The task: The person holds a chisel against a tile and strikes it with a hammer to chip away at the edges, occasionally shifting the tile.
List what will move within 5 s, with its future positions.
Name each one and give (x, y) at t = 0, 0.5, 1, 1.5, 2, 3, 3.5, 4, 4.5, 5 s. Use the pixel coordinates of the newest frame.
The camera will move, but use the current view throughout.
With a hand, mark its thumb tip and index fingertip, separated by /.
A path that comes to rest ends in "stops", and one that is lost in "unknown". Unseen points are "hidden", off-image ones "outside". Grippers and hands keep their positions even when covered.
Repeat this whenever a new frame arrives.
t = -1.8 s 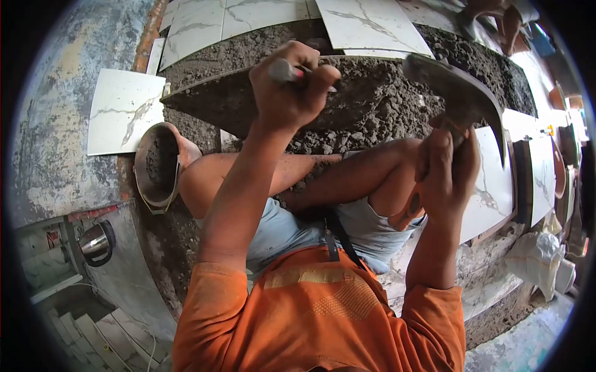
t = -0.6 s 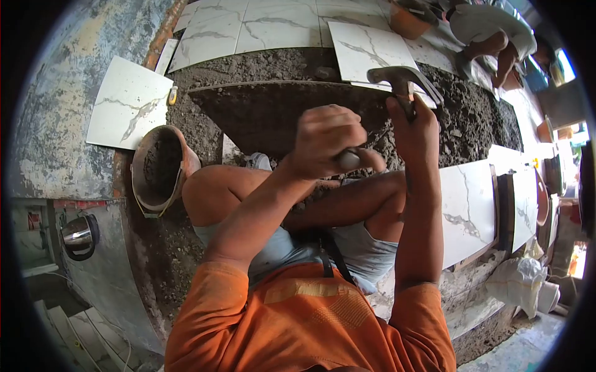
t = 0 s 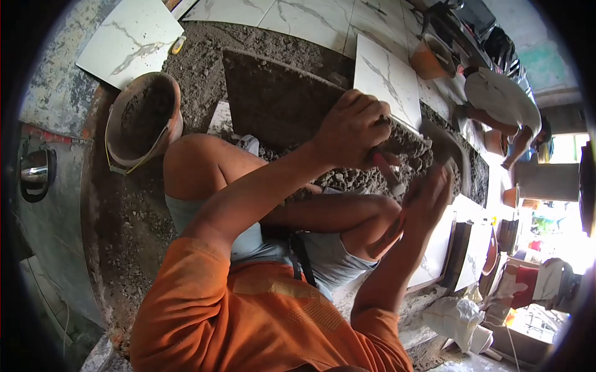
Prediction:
claw hammer with orange handle: (441, 167) (441, 248) (446, 224) (437, 199) (422, 166) (475, 183) (464, 174) (479, 212) (441, 199) (454, 181)
red steel chisel: (379, 162) (379, 146) (383, 139) (379, 136) (383, 110) (375, 100) (378, 102) (375, 124) (384, 122) (385, 113)
large mortar-backed tile: (303, 112) (301, 106) (294, 113) (293, 114) (333, 137) (366, 143) (379, 138) (353, 134) (315, 105) (319, 108)
left hand: (399, 163)/(373, 132) (401, 153)/(375, 126) (401, 144)/(379, 120) (403, 138)/(379, 117) (400, 120)/(385, 103) (403, 107)/(375, 103) (408, 111)/(384, 106) (404, 140)/(386, 109) (400, 126)/(385, 105) (396, 112)/(381, 99)
right hand: (432, 176)/(427, 169) (414, 261)/(416, 245) (440, 247)/(426, 240) (435, 213)/(427, 213) (436, 180)/(438, 185) (472, 188)/(459, 186) (459, 179)/(453, 172) (460, 225)/(465, 205) (428, 207)/(432, 200) (432, 197)/(443, 190)

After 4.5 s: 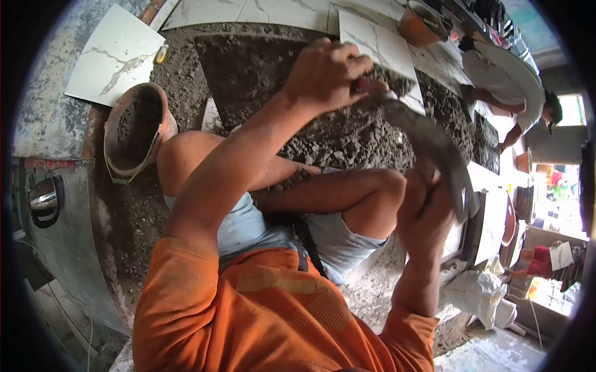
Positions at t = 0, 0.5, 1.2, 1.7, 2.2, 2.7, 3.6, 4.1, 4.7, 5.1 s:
claw hammer with orange handle: (433, 160) (446, 137) (477, 112) (454, 134) (431, 140) (419, 111) (453, 126) (445, 124) stops
red steel chisel: (361, 86) (361, 77) (356, 70) (357, 63) (344, 74) (340, 89) (345, 90) (341, 77) (394, 51) (406, 53)
large mortar-backed tile: (284, 82) (289, 85) (316, 101) (329, 102) (336, 103) (329, 111) (323, 110) (326, 102) (321, 106) (318, 105)
left hand: (379, 88)/(359, 69) (372, 74)/(353, 63) (378, 70)/(359, 57) (388, 74)/(362, 60) (381, 61)/(353, 59) (381, 96)/(357, 83) (382, 92)/(359, 78) (382, 58)/(353, 73) (440, 51)/(398, 67) (452, 55)/(404, 60)
right hand: (418, 170)/(423, 163) (422, 159)/(435, 149) (484, 129)/(466, 124) (451, 134)/(432, 137) (422, 141)/(409, 141) (404, 109)/(410, 111) (441, 117)/(440, 102) (434, 117)/(428, 107) (432, 114)/(424, 106) (430, 114)/(422, 107)

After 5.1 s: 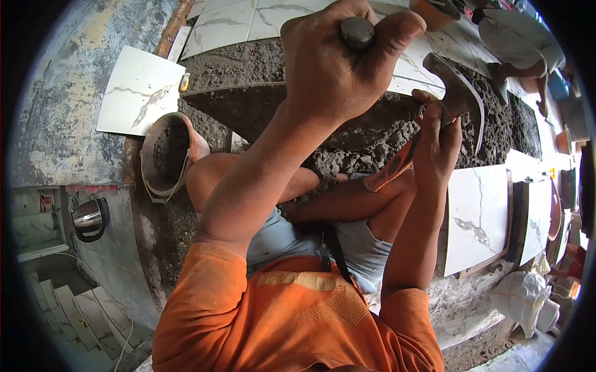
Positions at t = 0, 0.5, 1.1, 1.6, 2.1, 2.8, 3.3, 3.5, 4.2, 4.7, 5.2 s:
claw hammer with orange handle: (450, 112) (447, 110) (440, 104) hidden outside (514, 63) (533, 58) (510, 85) (479, 110) (443, 95) (434, 93)
red steel chisel: (355, 40) (381, 27) (363, 36) (373, 46) (368, 48) (372, 77) (382, 77) (379, 81) (361, 66) (398, 89) (441, 84)
large mortar-backed tile: (307, 116) (307, 116) (309, 116) (291, 116) (325, 125) (331, 122) (287, 118) (288, 119) (317, 120) (336, 118) (332, 117)
left hand: (410, 21)/(361, 49) (432, 19)/(382, 42) (397, 48)/(367, 71) (406, 59)/(370, 73) (402, 64)/(373, 73) (413, 96)/(369, 85) (415, 90)/(370, 83) (412, 95)/(369, 86) (391, 65)/(365, 79) (417, 58)/(392, 74) (441, 59)/(421, 56)

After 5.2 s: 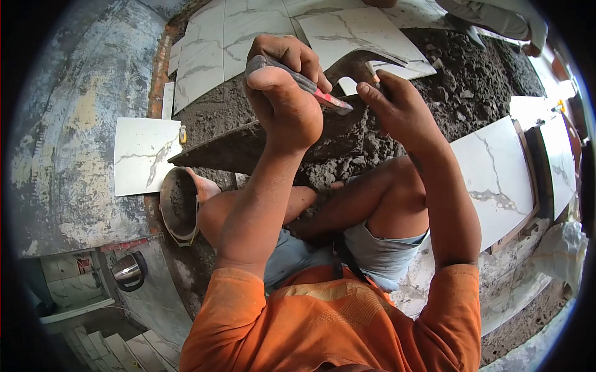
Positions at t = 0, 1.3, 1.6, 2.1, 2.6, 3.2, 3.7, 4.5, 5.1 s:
claw hammer with orange handle: (368, 77) (439, 32) hidden hidden (459, 81) (523, 99) (517, 82) (521, 152) (488, 169)
red steel chisel: (304, 86) (330, 73) (336, 78) (348, 89) (360, 100) (365, 100) (368, 95) (362, 99) (359, 124)
large mortar-backed tile: (275, 144) (248, 148) (244, 154) (247, 158) (252, 154) (325, 149) (340, 144) (331, 143) (266, 140)
left hand: (240, 87)/(297, 62) (363, 86)/(336, 81) (372, 91)/(332, 87) (377, 97)/(348, 90) (389, 110)/(361, 91) (391, 108)/(370, 97) (392, 103)/(366, 96) (393, 121)/(351, 100) (379, 131)/(351, 107)
right hand: (357, 87)/(368, 98) (431, 40)/(423, 52) (505, 41)/(479, 21) (491, 51)/(483, 4) (443, 119)/(449, 83) (523, 149)/(519, 147) (511, 133)/(507, 128) (516, 153)/(497, 134) (456, 183)/(452, 169)

